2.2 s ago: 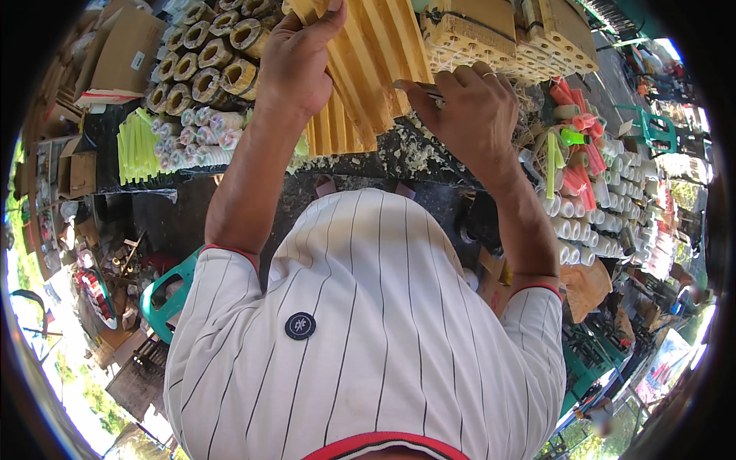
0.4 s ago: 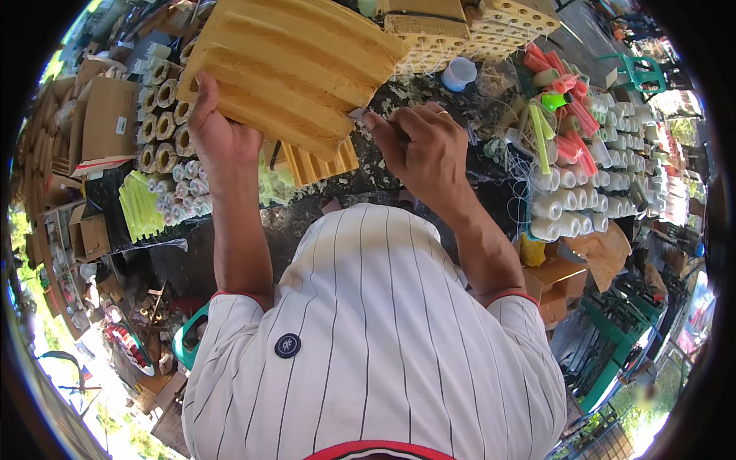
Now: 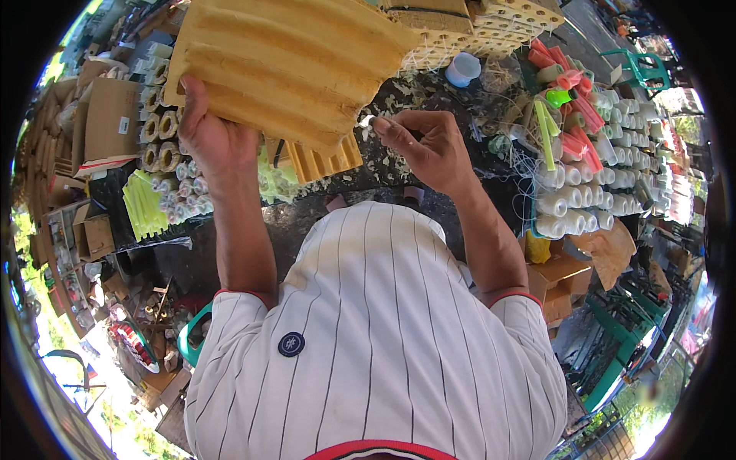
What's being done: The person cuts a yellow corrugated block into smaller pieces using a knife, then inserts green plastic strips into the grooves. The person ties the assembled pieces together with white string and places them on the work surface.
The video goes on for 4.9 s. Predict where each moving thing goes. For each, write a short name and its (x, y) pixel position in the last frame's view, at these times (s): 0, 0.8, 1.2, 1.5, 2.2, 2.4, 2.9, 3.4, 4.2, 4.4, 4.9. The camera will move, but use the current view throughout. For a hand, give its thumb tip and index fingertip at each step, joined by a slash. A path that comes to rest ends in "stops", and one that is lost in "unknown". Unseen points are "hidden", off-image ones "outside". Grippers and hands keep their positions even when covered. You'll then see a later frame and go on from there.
yellow grooved mold plate: (293, 63) (298, 58) (294, 56) (298, 56) (316, 59) (328, 70) (362, 105) (363, 102) (360, 101) (358, 98) (365, 74)
metal utility knife: (385, 127) (389, 112) (389, 119) (394, 117) (409, 134) (416, 144) (448, 96) (448, 95) (435, 113) (424, 114) (416, 107)
left hand: (185, 82)/(200, 51) (206, 65)/(213, 41) (209, 61)/(214, 39) (210, 61)/(219, 41) (220, 73)/(242, 48) (237, 76)/(260, 54) (310, 100)/(331, 83) (310, 100)/(333, 82) (307, 96)/(320, 80) (310, 93)/(321, 78) (318, 74)/(324, 63)
right hand: (373, 135)/(391, 144) (376, 107)/(407, 121) (379, 120)/(399, 125) (382, 112)/(406, 120) (393, 131)/(390, 108) (397, 131)/(388, 100) (469, 86)/(442, 110) (456, 87)/(448, 117) (440, 104)/(437, 130) (428, 108)/(426, 132) (422, 100)/(410, 116)

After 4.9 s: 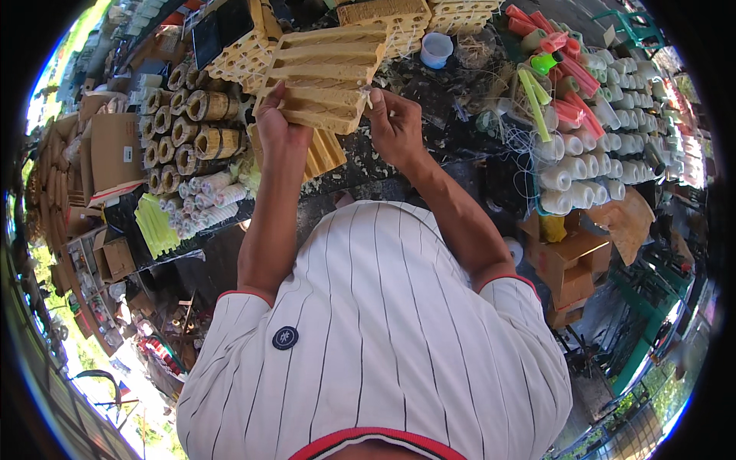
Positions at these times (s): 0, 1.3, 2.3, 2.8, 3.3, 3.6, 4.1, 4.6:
yellow grooved mold plate: (324, 76) (307, 80) (400, 126) stops
metal utility knife: (370, 99) (412, 102) (438, 120) (436, 107) (378, 181) (365, 191) (377, 182) (371, 172)
left hand: (279, 85)/(285, 74) (287, 82)/(277, 77) (368, 132)/(359, 129) (356, 185)/(338, 167) (334, 192)/(324, 172) (335, 175)/(320, 150) (332, 177)/(314, 154) (354, 200)/(339, 193)
right hand: (372, 90)/(369, 109) (384, 115)/(410, 116) (431, 130)/(444, 123) (422, 118)/(437, 113) (336, 169)/(348, 151) (341, 164)/(346, 165) (349, 143)/(355, 155) (343, 133)/(348, 146)

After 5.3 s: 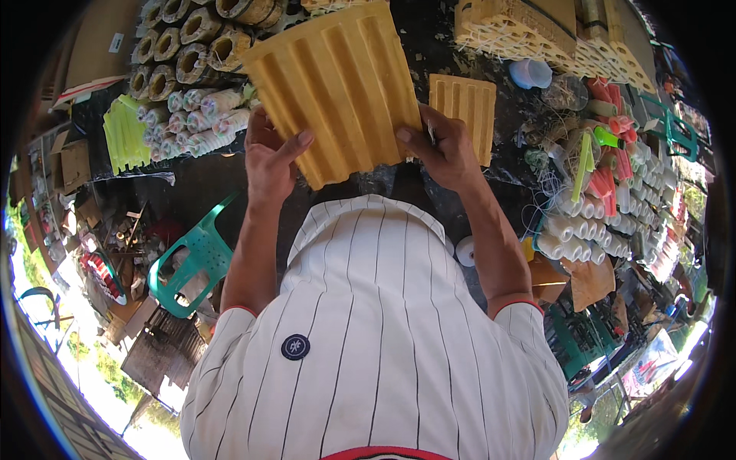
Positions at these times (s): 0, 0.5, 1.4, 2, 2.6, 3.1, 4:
yellow grooved mold plate: (333, 94) (239, 83) (247, 65) (276, 46) (266, 58) (257, 64) (268, 68)
metal utility knife: (407, 147) (394, 136) (392, 171) (386, 157) (380, 158) (386, 154) (362, 83)
left hand: (309, 126)/(296, 96) (242, 141)/(204, 84) (251, 114)/(214, 51) (279, 104)/(244, 51) (278, 103)/(238, 60) (264, 112)/(233, 58) (274, 109)/(230, 55)
right hand: (395, 135)/(400, 109) (409, 131)/(388, 157) (386, 93)/(355, 112) (388, 81)/(357, 101) (367, 83)/(343, 105) (363, 85)/(342, 111) (369, 110)/(378, 75)

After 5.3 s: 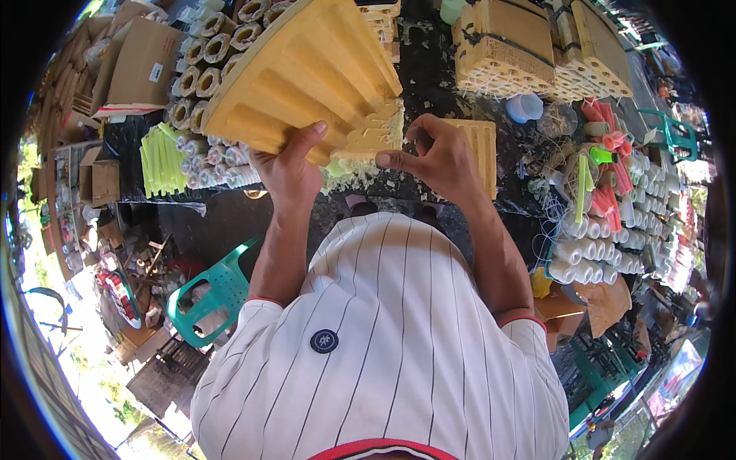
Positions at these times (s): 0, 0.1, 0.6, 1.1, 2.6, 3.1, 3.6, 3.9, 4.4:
yellow grooved mold plate: (308, 80) (306, 81) (310, 106) (319, 111) (301, 105) (334, 97) (311, 94) (327, 99) (319, 111)
metal utility knife: (412, 147) hidden hidden hidden (441, 195) (381, 160) (383, 146) (406, 204) (388, 157)
left hand: (321, 128)/(284, 96) (322, 130)/(290, 98) (324, 131)/(313, 100) (334, 131)/(333, 107) (310, 124)/(302, 99) (306, 105)/(317, 82) (304, 93)/(288, 70) (321, 104)/(304, 80) (292, 120)/(285, 108)
right hand: (402, 126)/(411, 141) (403, 120)/(413, 129) (420, 89)/(420, 76) (421, 95)/(421, 76) (443, 126)/(443, 126) (375, 182)/(370, 140) (384, 153)/(394, 149) (376, 149)/(387, 154) (389, 157)/(392, 140)

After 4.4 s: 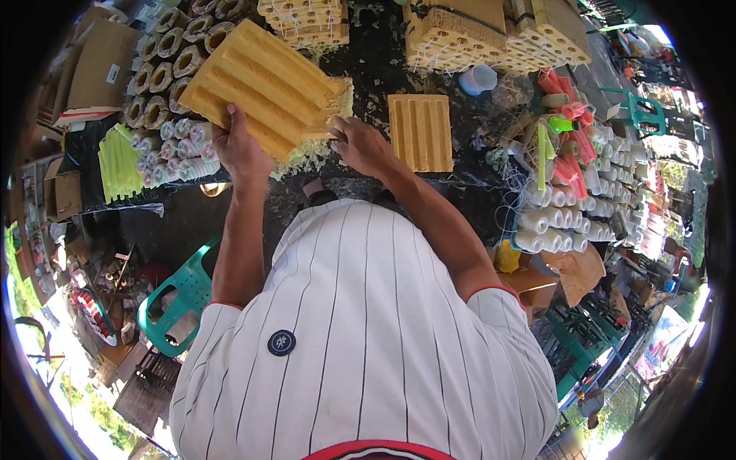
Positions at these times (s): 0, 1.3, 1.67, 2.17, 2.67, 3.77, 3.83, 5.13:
yellow grooved mold plate: (260, 90) (319, 122) (310, 119) (302, 128) stops
metal utility knife: (337, 136) (392, 171) hidden hidden hidden hidden hidden hidden
white string: hidden hidden hidden hidden hidden (491, 324) (470, 297) (415, 321)
left hand: (236, 103)/(231, 94) (300, 105)/(299, 114) (286, 121)/(277, 122) (249, 138)/(257, 128) (190, 84)/(229, 55) (558, 452)/(642, 378) (583, 453)/(643, 390) (402, 322)/(411, 314)
right hand: (338, 136)/(340, 119) (387, 172)/(391, 162) (364, 142)/(370, 135) (291, 163)/(302, 129) (371, 216)/(383, 201) (474, 323)/(471, 313) (448, 298)/(443, 288) (405, 260)/(413, 257)

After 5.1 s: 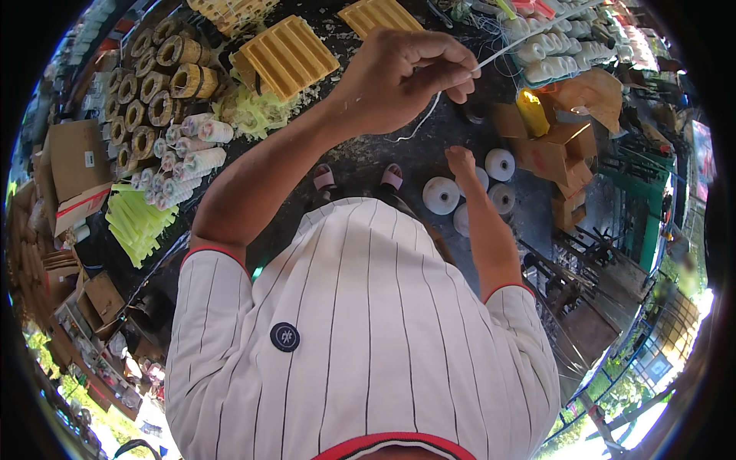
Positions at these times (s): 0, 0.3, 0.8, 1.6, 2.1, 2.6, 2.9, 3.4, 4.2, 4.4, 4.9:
metal utility knife: hidden hidden hidden (442, 13) (431, 6) (444, 79) (399, 115) (407, 137) hidden (645, 88) (410, 135)
white string: (476, 69) (432, 97) (408, 121) (378, 102) (378, 85) (369, 61) (368, 76) (404, 115) (444, 64) (361, 47) (367, 119)
left hand: (465, 73)/(468, 72) (420, 101)/(425, 102) (393, 126)/(398, 124) (363, 108)/(365, 104) (368, 93)/(369, 89) (353, 72)/(357, 70) (352, 86)/(355, 84) (386, 120)/(392, 115) (430, 87)/(429, 83) (342, 73)/(342, 71) unknown
right hand: (444, 149)/(449, 145) (454, 143)/(454, 141) (338, 78)/(341, 72) (433, 25)/(439, 20) (432, 16)/(440, 15) (448, 76)/(441, 70) (413, 106)/(386, 113) (421, 94)/(392, 163) unknown

